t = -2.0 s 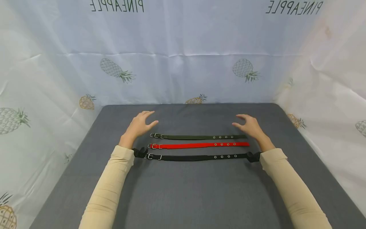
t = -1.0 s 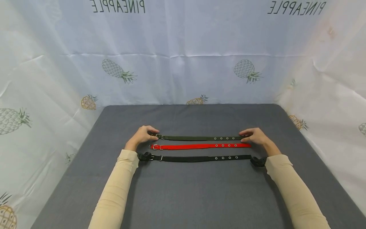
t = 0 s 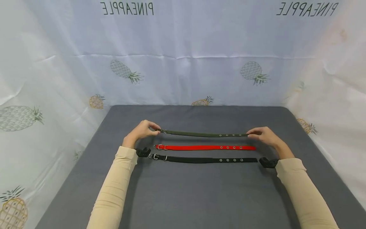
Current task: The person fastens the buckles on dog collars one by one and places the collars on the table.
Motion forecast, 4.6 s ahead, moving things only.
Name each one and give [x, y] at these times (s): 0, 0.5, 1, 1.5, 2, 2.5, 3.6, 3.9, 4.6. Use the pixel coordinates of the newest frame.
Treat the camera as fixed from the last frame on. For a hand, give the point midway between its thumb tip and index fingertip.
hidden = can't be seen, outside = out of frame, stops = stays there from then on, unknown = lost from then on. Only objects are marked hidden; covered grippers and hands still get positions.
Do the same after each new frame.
olive green dog collar: [204, 135] [204, 129] [201, 127] [202, 130] [201, 142] [199, 146] stops
left hand: [158, 132] [157, 128] [157, 125] [162, 125] [170, 126] [176, 122] [189, 126] [191, 128] [194, 132]
right hand: [249, 136] [254, 130] [251, 124] [245, 121] [231, 120] [219, 120] [201, 125] [199, 128] [198, 130]

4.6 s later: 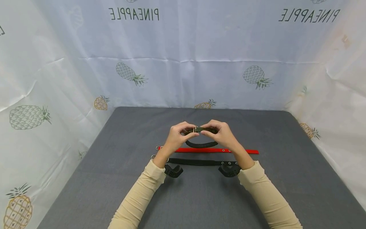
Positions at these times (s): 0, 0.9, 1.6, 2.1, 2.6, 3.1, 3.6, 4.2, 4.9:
olive green dog collar: [202, 145] [204, 150] [200, 151] [199, 156] [199, 156] [198, 154] [198, 153] [197, 152] [198, 149]
left hand: [198, 133] [200, 133] [198, 133] [197, 132] [197, 131] [197, 130] [196, 130] [190, 126] [182, 120]

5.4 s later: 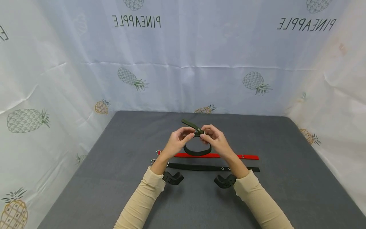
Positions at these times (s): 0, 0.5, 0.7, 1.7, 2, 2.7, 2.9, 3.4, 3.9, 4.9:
left hand: [194, 133] [197, 137] [197, 139] [197, 139] [197, 139] [196, 141] [196, 141] [199, 139] stops

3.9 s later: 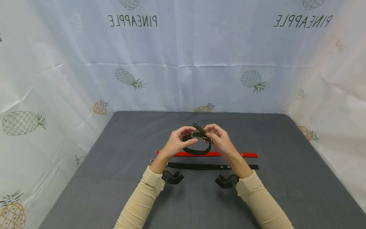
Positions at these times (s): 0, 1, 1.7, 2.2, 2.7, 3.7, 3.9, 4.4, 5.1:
right hand: [205, 132] [203, 132] [204, 136] [203, 137] [203, 138] [202, 139] [203, 141] [206, 139] [211, 143]

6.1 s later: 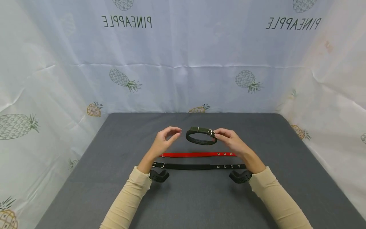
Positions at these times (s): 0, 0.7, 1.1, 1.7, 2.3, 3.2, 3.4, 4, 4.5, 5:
olive green dog collar: [201, 141] [213, 128] [219, 127] [224, 126] stops
left hand: [180, 134] [166, 142] [161, 145] [160, 146] [160, 147] [160, 147] [160, 149] [160, 154] [162, 157] [162, 157]
right hand: [213, 137] [224, 132] [229, 132] [231, 135] [229, 142] [231, 142] [234, 144] [244, 155] [247, 157] [247, 158]

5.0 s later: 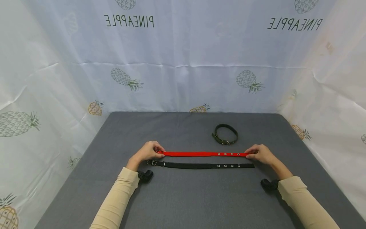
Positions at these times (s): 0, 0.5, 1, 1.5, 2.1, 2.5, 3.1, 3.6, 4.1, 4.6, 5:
red dog collar: [204, 154] [203, 151] [202, 148] [203, 143] [203, 136] [203, 136] [202, 141] [202, 147] [202, 152] [203, 155] [204, 156]
left hand: [163, 156] [160, 151] [158, 146] [155, 142] [156, 138] [159, 134] [166, 132] [172, 130] [182, 129] [190, 128] [193, 129]
right hand: [248, 157] [247, 154] [247, 149] [250, 144] [251, 137] [249, 133] [241, 129] [232, 130] [224, 131] [214, 133] [207, 133]

